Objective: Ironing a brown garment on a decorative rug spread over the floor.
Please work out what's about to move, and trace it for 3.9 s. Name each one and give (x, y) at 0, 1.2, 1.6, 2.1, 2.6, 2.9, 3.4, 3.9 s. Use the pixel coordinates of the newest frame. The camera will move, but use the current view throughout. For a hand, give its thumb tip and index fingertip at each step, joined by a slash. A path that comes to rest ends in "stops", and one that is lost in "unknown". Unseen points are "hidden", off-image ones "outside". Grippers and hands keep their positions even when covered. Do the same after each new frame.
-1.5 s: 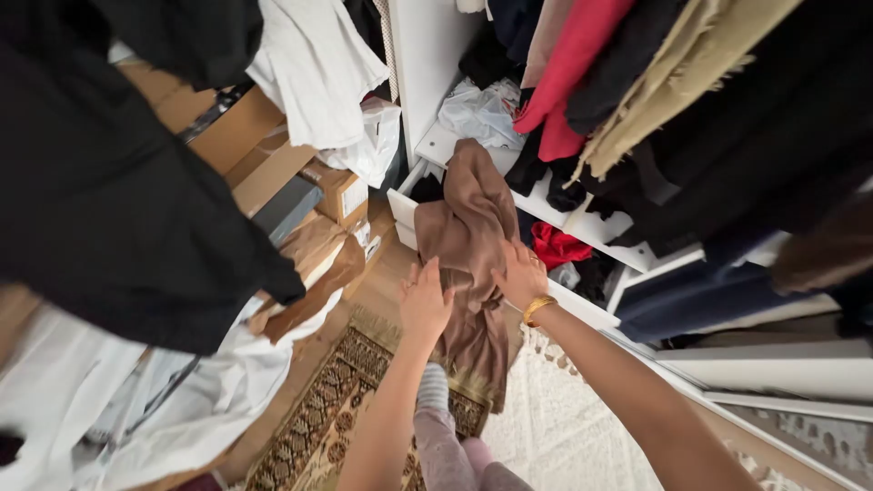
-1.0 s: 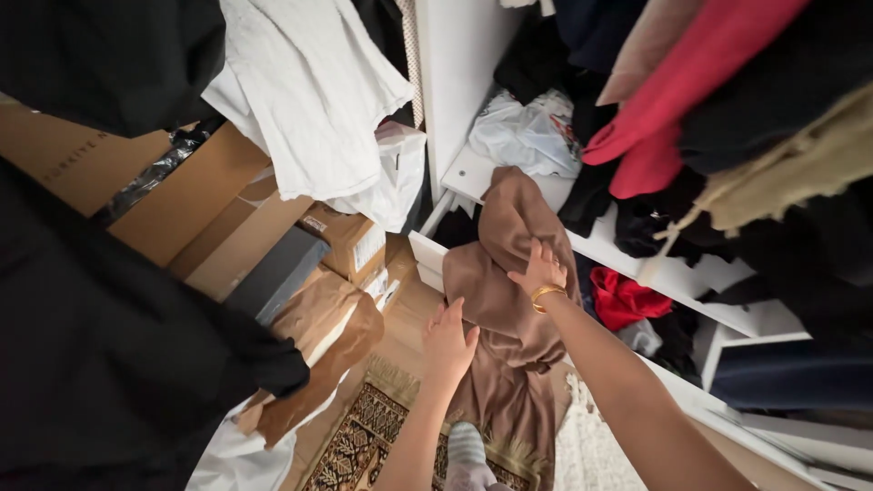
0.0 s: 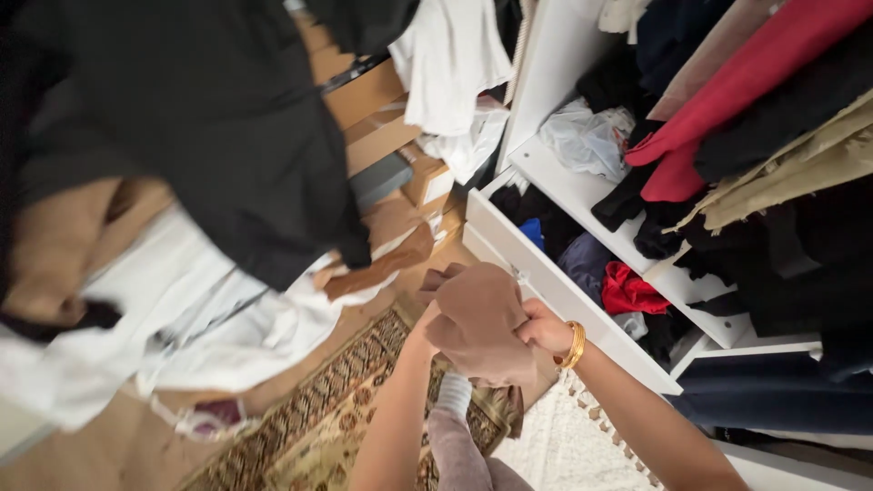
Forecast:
brown garment: (484, 327) outside outside (296, 384) outside outside outside outside
left hand: (430, 282)/(452, 285) outside outside outside outside outside outside outside
right hand: (518, 338)/(505, 332) outside/(194, 480) (208, 473)/(154, 476) unknown

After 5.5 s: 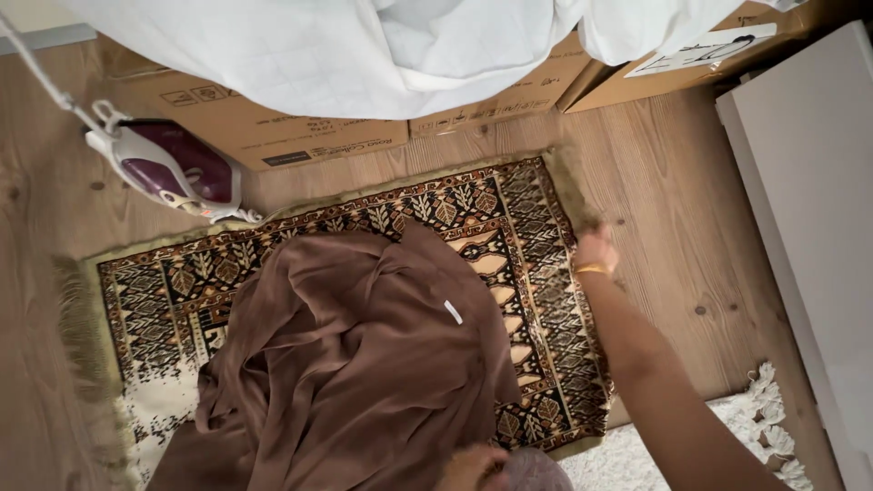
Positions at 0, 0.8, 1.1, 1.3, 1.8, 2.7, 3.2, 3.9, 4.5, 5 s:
brown garment: (362, 361) (342, 371) (328, 408) (319, 445) (351, 431) (366, 395) (368, 396) (373, 331) (379, 352) (380, 382)
patterned fringed rug: (382, 225) (289, 294) stops
left hand: outside/(483, 475) (460, 451)/(450, 425) (433, 467)/(423, 445) (496, 471)/(473, 433) (284, 451)/(271, 443) (192, 328)/(129, 308) (220, 336)/(227, 323) (204, 270)/(171, 223) outside outside
right hand: (589, 234)/(597, 227) (464, 263)/(475, 255) (491, 276)/(513, 248) (443, 364)/(427, 327) (508, 361)/(505, 327) (631, 314)/(635, 297) (439, 281)/(441, 238) (467, 156)/(477, 109) (545, 353)/(590, 327) (596, 335)/(617, 326)

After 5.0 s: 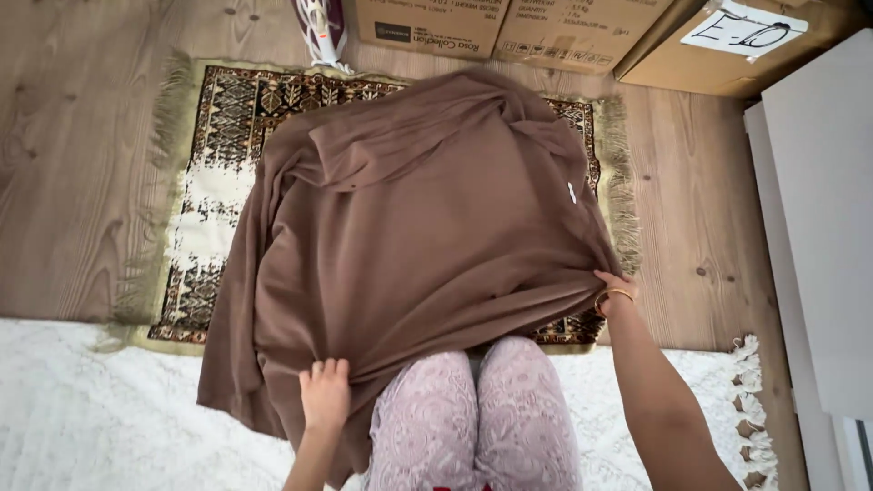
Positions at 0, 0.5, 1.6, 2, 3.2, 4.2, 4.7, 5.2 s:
brown garment: (416, 239) (398, 257) (350, 233) (355, 243) (338, 243) (329, 303) (326, 272) (380, 328)
left hand: (341, 376)/(342, 371) (243, 394)/(156, 418) (351, 384)/(349, 317) (325, 404)/(331, 391) (333, 407)/(334, 402) (325, 408)/(325, 403) (307, 260)/(307, 265) (55, 409)/(68, 416)
right hand: (598, 268)/(617, 271) (625, 302)/(628, 286) (620, 302)/(630, 294) (634, 308)/(618, 291) (577, 391)/(580, 387) (504, 257)/(491, 268) (603, 213)/(590, 236) (722, 297)/(717, 271)

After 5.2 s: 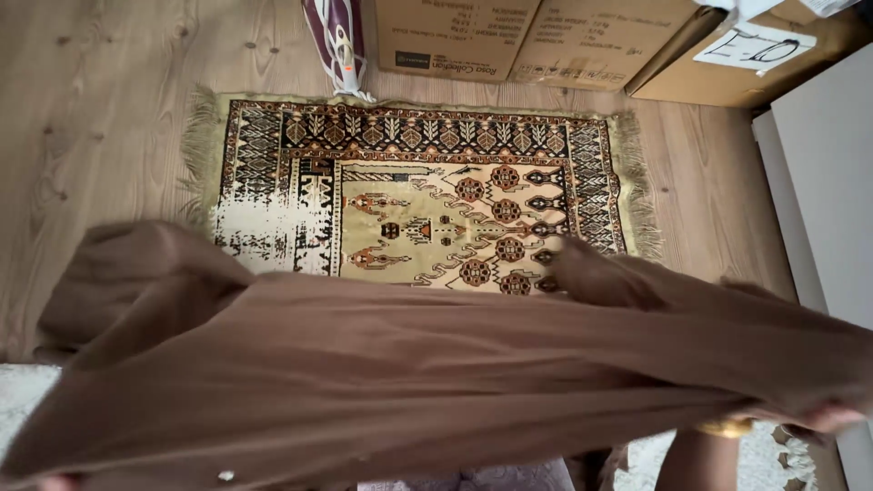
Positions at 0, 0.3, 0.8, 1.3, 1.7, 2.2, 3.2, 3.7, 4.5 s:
brown garment: (409, 368) (416, 305) (403, 281) (405, 245) (397, 239) (388, 266) (388, 266) (395, 255) (393, 252)
left hand: (106, 467)/(117, 470) (171, 234)/(177, 265) (276, 168)/(280, 185) (319, 134)/(303, 130) (387, 274)/(386, 234) (357, 341)/(352, 332) (328, 379)/(327, 362) (357, 234)/(358, 229) (494, 259)/(499, 233)
right hand: (739, 321)/(733, 292) (715, 220)/(712, 233) (588, 165)/(587, 184) (557, 137)/(557, 136) (484, 264)/(484, 240) (517, 310)/(511, 282) (575, 252)/(579, 252) (579, 207)/(592, 193) (611, 175)/(613, 173)

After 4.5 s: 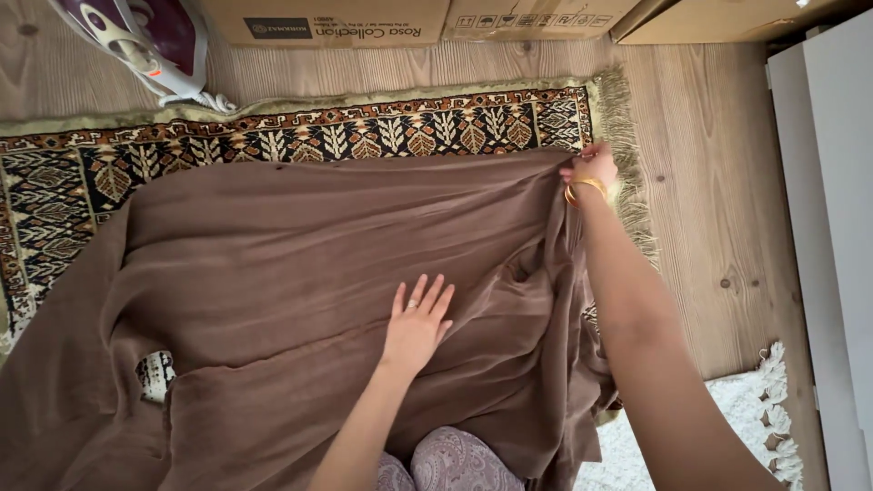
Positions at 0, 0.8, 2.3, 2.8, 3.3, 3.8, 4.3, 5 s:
brown garment: (321, 314) (339, 323) (334, 315) (291, 329) stops
left hand: (446, 321)/(448, 286) (234, 248)/(202, 215) (165, 186)/(128, 169) (248, 327)/(188, 280) (241, 346)/(151, 292) (324, 359)/(261, 308) (289, 337)/(206, 306) (308, 344)/(264, 306)
right hand: (574, 159)/(576, 155) (485, 285)/(493, 223) (502, 154)/(540, 109) (456, 292)/(465, 214) (517, 290)/(536, 210) (355, 225)/(358, 172) (339, 213)/(342, 157) (433, 293)/(458, 225)

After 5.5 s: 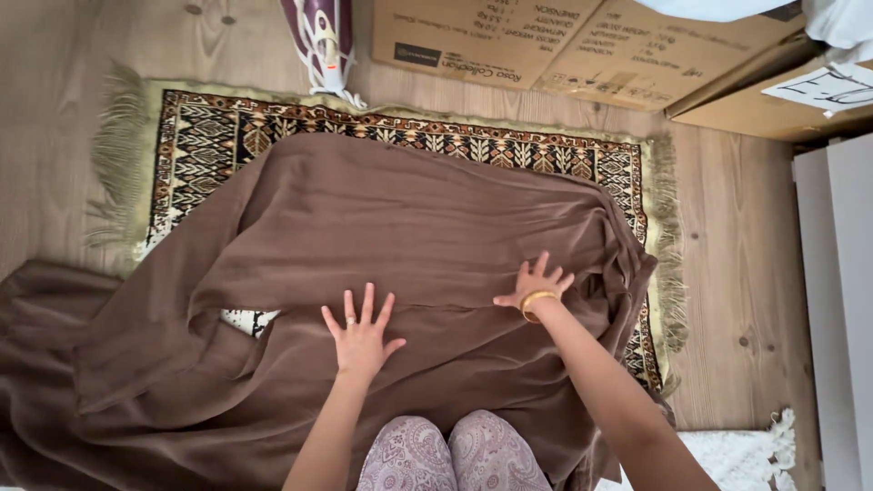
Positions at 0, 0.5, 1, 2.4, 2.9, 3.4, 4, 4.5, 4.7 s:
purple and white iron: (321, 41) (321, 41) outside (614, 356) (645, 353) (604, 333) (588, 365) (560, 435) (536, 406)
left hand: (402, 342)/(386, 292) (381, 332)/(350, 295) (383, 334)/(351, 296) (631, 267)/(611, 233) (584, 326)/(586, 340) (795, 473)/(805, 398) (577, 350)/(611, 315) (549, 378)/(586, 336) (529, 360)/(561, 332)
right hand: (491, 299)/(523, 252) (338, 88)/(363, 46) (309, 40)/(328, 21) (638, 344)/(627, 340) (687, 309)/(659, 319) (622, 288)/(610, 311) (577, 338)/(571, 331) (645, 315)/(611, 324) (729, 275)/(705, 275)

